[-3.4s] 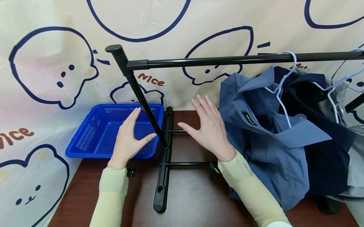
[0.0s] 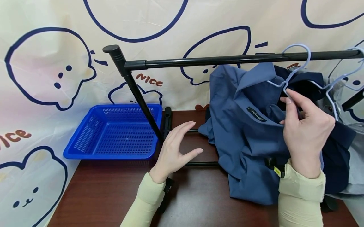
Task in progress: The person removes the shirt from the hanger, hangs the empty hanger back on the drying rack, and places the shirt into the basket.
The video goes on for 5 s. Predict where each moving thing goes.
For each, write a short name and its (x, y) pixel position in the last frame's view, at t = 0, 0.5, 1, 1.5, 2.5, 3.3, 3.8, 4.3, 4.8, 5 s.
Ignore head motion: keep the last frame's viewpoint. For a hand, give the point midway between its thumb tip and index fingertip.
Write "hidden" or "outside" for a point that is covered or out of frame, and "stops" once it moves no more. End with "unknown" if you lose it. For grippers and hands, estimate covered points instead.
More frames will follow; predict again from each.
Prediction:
slate blue collared shirt: (251, 132) (248, 128) (247, 131) (240, 135) (218, 136) (198, 140) (202, 158) (208, 157) (194, 146) (194, 151)
light blue wire hanger: (284, 87) (291, 79) (289, 88) (290, 97) (266, 92) (254, 101) (239, 115) (248, 112) (243, 108) (238, 110)
left hand: (194, 137) (193, 136) (186, 132) (182, 129) (182, 124) (138, 130) (136, 132) (179, 148) unknown
right hand: (288, 93) (292, 87) (290, 92) (290, 100) (264, 97) (254, 105) (240, 119) (247, 116) (242, 113) (238, 114)

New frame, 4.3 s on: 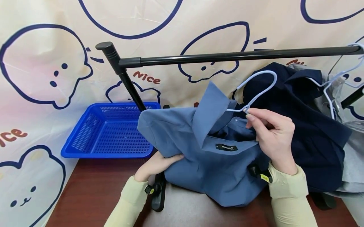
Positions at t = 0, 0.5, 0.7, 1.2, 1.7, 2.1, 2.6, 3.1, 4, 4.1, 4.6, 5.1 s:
slate blue collared shirt: (205, 156) (190, 147) (189, 152) (199, 169) (201, 173) (201, 175) (201, 176) (203, 174) (202, 174) (201, 174) (198, 175) (198, 176)
light blue wire hanger: (245, 110) (240, 107) (236, 108) (223, 120) (216, 125) (208, 129) (201, 131) (198, 134) (191, 131) (188, 132) (184, 132) (185, 133)
right hand: (245, 114) (240, 112) (236, 113) (224, 125) (217, 129) (210, 134) (216, 135) (229, 144) (232, 143) (230, 144) (221, 139) (219, 142)

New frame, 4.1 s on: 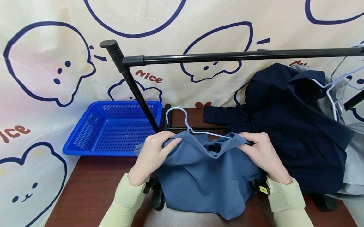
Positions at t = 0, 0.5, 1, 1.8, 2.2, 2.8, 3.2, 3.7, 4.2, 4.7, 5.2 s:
slate blue collared shirt: (202, 173) (199, 174) (199, 176) (197, 173) (191, 170) (191, 170) (191, 174) (191, 177) stops
light blue wire hanger: (190, 131) (185, 131) (186, 133) (179, 131) (165, 124) (168, 125) (180, 131) (186, 134) (184, 133) (181, 132) (187, 135)
left hand: (176, 141) (181, 134) (182, 137) (173, 133) (160, 127) (164, 130) (178, 136) (181, 137) (180, 137) (177, 136) (182, 138)
right hand: (232, 143) (223, 138) (221, 142) (227, 150) (233, 152) (221, 145) (207, 146) (193, 151) (219, 139) (238, 128) (227, 134)

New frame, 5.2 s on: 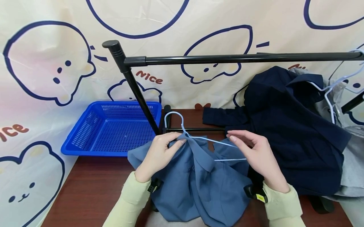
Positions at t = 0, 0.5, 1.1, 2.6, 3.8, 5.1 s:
light blue wire hanger: (187, 136) (195, 140) (198, 143) (227, 139) (239, 137) (257, 128)
left hand: (181, 139) (188, 143) (188, 144) (179, 145) (177, 140) (181, 157)
right hand: (227, 135) (208, 140) (202, 144) (225, 136) (234, 133) (255, 124)

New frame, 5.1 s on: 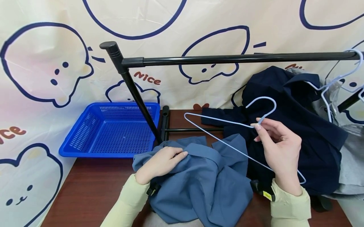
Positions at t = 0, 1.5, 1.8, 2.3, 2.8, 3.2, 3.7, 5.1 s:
light blue wire hanger: (255, 127) (253, 129) (253, 129) (256, 125) (266, 111) (280, 95) (285, 81) (284, 89)
left hand: (180, 157) (174, 87) (180, 70) (185, 64) (184, 56) stops
right hand: (253, 124) (250, 126) (251, 126) (253, 121) (264, 107) (279, 88) (284, 74) (289, 74)

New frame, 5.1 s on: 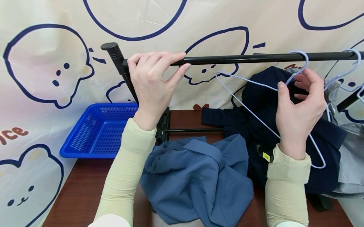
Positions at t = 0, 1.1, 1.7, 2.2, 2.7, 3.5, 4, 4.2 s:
light blue wire hanger: (283, 90) (292, 86) (292, 88) stops
right hand: (288, 75) (293, 76) (301, 74) (298, 77) (250, 96) (207, 152) (209, 155) (208, 157)

